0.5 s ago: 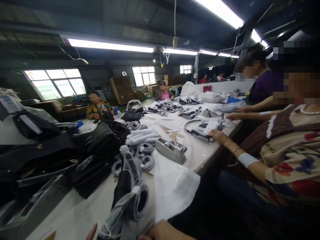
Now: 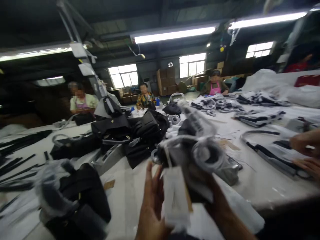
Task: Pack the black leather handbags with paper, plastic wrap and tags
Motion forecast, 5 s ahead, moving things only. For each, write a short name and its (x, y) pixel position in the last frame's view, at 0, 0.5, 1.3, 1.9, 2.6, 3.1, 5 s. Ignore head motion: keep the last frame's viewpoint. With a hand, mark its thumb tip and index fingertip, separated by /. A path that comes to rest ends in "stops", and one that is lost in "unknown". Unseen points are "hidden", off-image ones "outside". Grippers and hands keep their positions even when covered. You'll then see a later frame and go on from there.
black handbag with plastic-wrapped handle: (81, 199) (81, 199) (68, 209) (109, 208) (130, 201) (125, 200) (137, 200)
left hand: (174, 201)/(152, 166) (29, 230)/(20, 222) (65, 221)/(48, 213) (106, 212)/(99, 196) (122, 233)/(111, 220) outside/(129, 228) (106, 190)/(105, 181)

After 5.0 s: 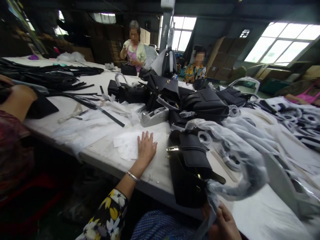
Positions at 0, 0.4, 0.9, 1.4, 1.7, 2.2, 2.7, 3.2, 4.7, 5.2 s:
black handbag with plastic-wrapped handle: (191, 168) (196, 162) (198, 168) (196, 170) (194, 170) (195, 174) (194, 173) (194, 175) hidden hidden
left hand: (156, 142)/(155, 134) (200, 205)/(198, 198) (203, 199)/(197, 192) (200, 199)/(195, 192) (197, 206)/(197, 202) (201, 222)/(204, 217) (191, 228)/(194, 223) outside unknown
right hand: (212, 206)/(205, 204) (210, 204)/(204, 203) (211, 197)/(205, 199) (204, 193)/(206, 207) (199, 195)/(200, 210) (200, 195)/(201, 216) (203, 194)/(200, 213) (197, 208)/(197, 222) outside/(314, 199) outside

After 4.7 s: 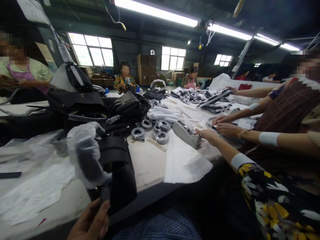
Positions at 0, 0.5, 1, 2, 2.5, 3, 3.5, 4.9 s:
black handbag with plastic-wrapped handle: hidden hidden (110, 173) (100, 173) (100, 176) (99, 176) (99, 178) (108, 171)
right hand: (195, 130)/(195, 134) (201, 130)/(201, 132) (195, 141)/(199, 144) (108, 201)/(110, 207) (111, 200)/(107, 204) (110, 204)/(105, 209) (103, 233)/(86, 238) (63, 90)/(86, 96)

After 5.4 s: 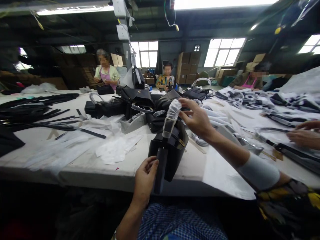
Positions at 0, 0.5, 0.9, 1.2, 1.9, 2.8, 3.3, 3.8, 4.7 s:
left hand: (159, 161)/(157, 158) (155, 154)/(156, 156) (155, 154)/(156, 156) (156, 156)/(155, 156) (159, 171)/(161, 163) (159, 166)/(154, 164) (161, 167)/(153, 166) (160, 167)/(153, 166) (161, 168)/(160, 163)
right hand: (177, 114)/(176, 104) (164, 158)/(160, 157) (157, 155)/(157, 157) (156, 152)/(159, 163) (160, 153)/(161, 169) (185, 154)/(180, 158) (248, 137)/(251, 143) (263, 145)/(265, 149) (165, 162)/(166, 153)

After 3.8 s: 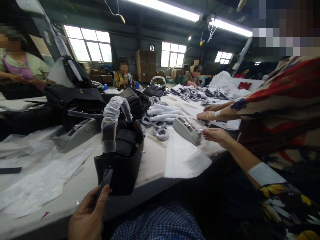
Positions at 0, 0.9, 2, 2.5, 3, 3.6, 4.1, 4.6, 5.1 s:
black handbag with plastic-wrapped handle: (122, 158) (116, 162) hidden hidden (117, 159) (119, 158) (115, 161) (116, 161) (122, 160)
left hand: (110, 187)/(106, 185) (108, 189)/(111, 181) unknown
right hand: (201, 129)/(203, 131) (110, 181)/(114, 166) unknown

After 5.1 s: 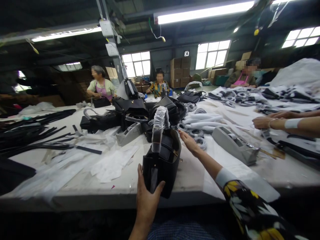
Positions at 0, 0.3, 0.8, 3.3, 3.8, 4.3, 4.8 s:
black handbag with plastic-wrapped handle: (162, 162) (158, 159) (174, 164) hidden hidden (171, 165) (168, 165)
white packing paper sheet: hidden hidden hidden (227, 116) (226, 110) (190, 135) (178, 145)
left hand: (160, 179)/(139, 166) (149, 168)/(137, 160) unknown
right hand: (180, 133)/(177, 132) (173, 129)/(169, 136) (177, 141)/(172, 140) (227, 118)/(230, 117) (229, 104)/(229, 106) (174, 121)/(176, 125) (199, 153)/(185, 143)

